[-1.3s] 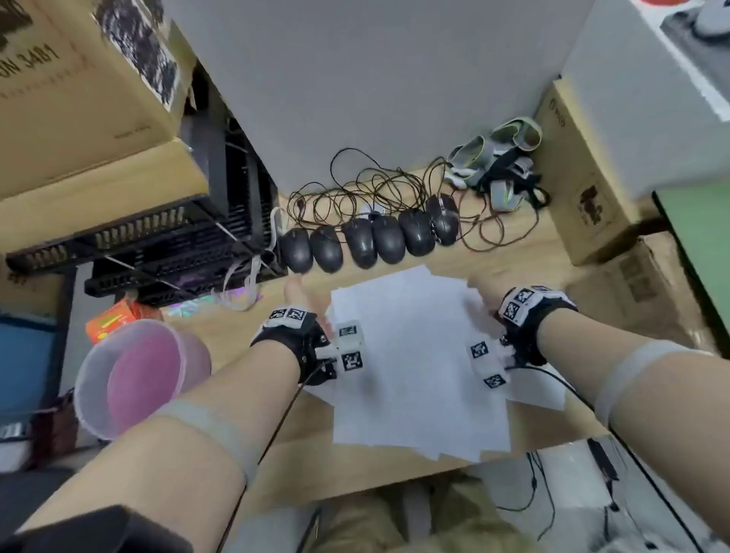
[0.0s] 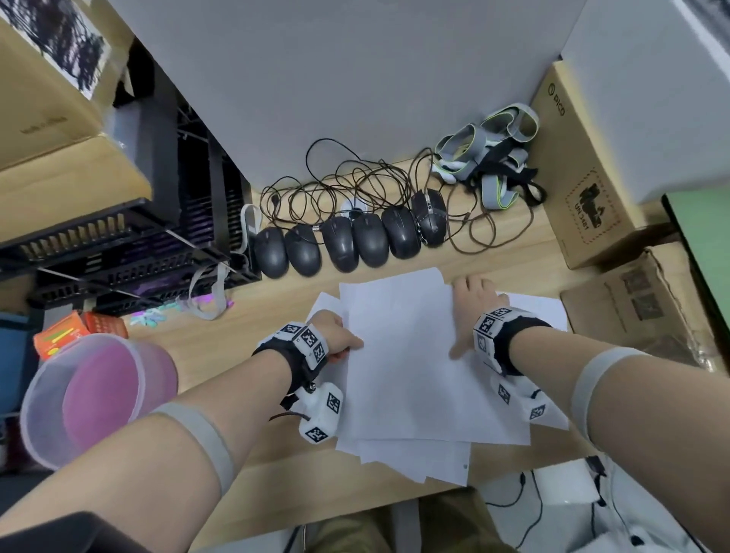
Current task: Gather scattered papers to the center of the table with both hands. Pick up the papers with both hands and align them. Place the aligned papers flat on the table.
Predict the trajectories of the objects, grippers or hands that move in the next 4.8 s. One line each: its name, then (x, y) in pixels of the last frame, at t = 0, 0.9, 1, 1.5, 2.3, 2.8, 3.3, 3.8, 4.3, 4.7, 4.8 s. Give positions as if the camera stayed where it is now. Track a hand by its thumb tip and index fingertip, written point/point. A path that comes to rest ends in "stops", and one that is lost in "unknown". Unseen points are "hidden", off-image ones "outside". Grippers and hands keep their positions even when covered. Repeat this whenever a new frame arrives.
white paper sheets: (416, 371) (403, 360) (399, 357) (417, 334) (382, 348) (397, 363) (385, 369) (362, 391) (354, 389) (349, 354) (346, 330)
left hand: (360, 347)/(347, 339) (313, 333)/(310, 339) (299, 347)/(297, 347) (278, 382)/(280, 385) (302, 339)/(306, 356) (303, 362)/(298, 376) (279, 393)/(289, 386) (327, 411)/(319, 420) (335, 407)/(321, 407) (327, 377)/(315, 384) (324, 355)/(316, 357)
right hand: (449, 358)/(461, 293) (477, 288)/(473, 296) (471, 284)/(463, 290) (490, 229)/(492, 233) (432, 284)/(427, 285) (474, 297)/(465, 296) (468, 315)/(466, 312) (384, 362)/(408, 329) (394, 358)/(402, 335) (385, 328)/(378, 316) (383, 311)/(379, 298)

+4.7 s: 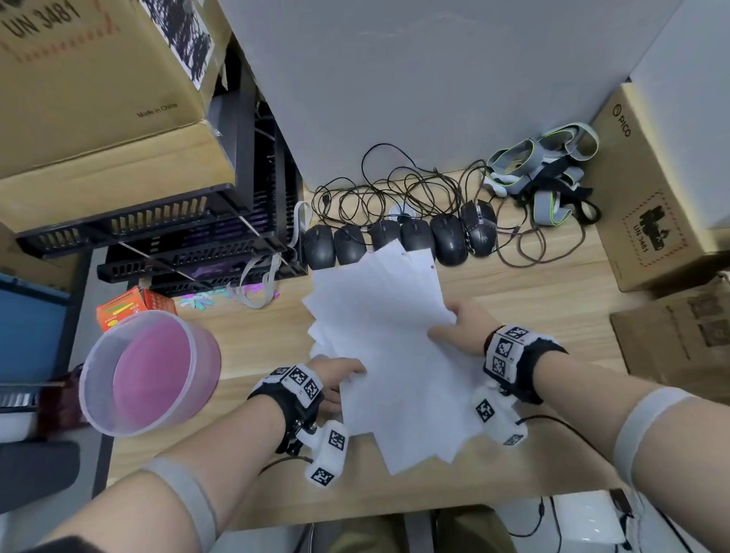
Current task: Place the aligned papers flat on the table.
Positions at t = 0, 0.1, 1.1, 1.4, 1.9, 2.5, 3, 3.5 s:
white paper sheets: (394, 353) (394, 329) (414, 257) (418, 257) (423, 258) (419, 259) (422, 262) (464, 318)
left hand: (370, 374)/(354, 381) (371, 351)/(358, 353) (361, 299)/(363, 276) (360, 299)/(369, 264) (365, 293)/(373, 264) (379, 297)/(376, 274) (378, 281)/(375, 269) (418, 313)/(423, 311)
right hand: (432, 331)/(426, 319) (435, 314)/(432, 300) (463, 269)/(467, 241) (471, 266)/(472, 240) (483, 275)/(482, 255) (503, 189)/(514, 222) (524, 186)/(483, 231) (519, 307)/(510, 294)

